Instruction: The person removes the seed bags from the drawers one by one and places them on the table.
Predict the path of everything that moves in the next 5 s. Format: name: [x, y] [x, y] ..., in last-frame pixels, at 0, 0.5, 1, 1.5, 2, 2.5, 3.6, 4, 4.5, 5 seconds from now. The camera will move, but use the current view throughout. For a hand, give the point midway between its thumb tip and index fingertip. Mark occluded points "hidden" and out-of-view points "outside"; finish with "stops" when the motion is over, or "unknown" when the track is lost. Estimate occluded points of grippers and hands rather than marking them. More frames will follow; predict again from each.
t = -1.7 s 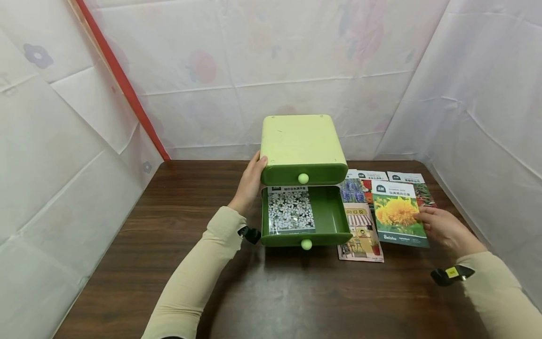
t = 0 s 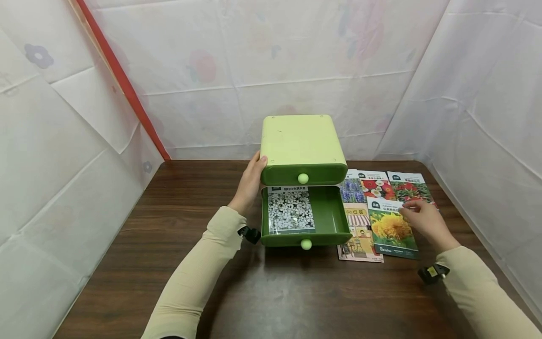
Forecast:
white flower seed packet: [290, 211] [290, 211] [290, 211] [290, 211] [289, 211] [287, 210] [288, 210] [288, 210] [297, 209] [311, 210]
right hand: [395, 207] [354, 189] [312, 200] [300, 204] [294, 206] [294, 200] [303, 197] [300, 201] [309, 194] [322, 195]

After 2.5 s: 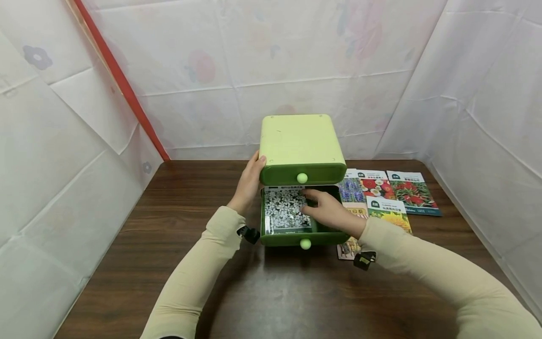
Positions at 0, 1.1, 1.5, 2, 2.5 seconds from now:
white flower seed packet: [286, 210] [287, 210] [288, 210] [296, 209] [310, 210]
right hand: [293, 199] [302, 197] [299, 201] [308, 194] [321, 194]

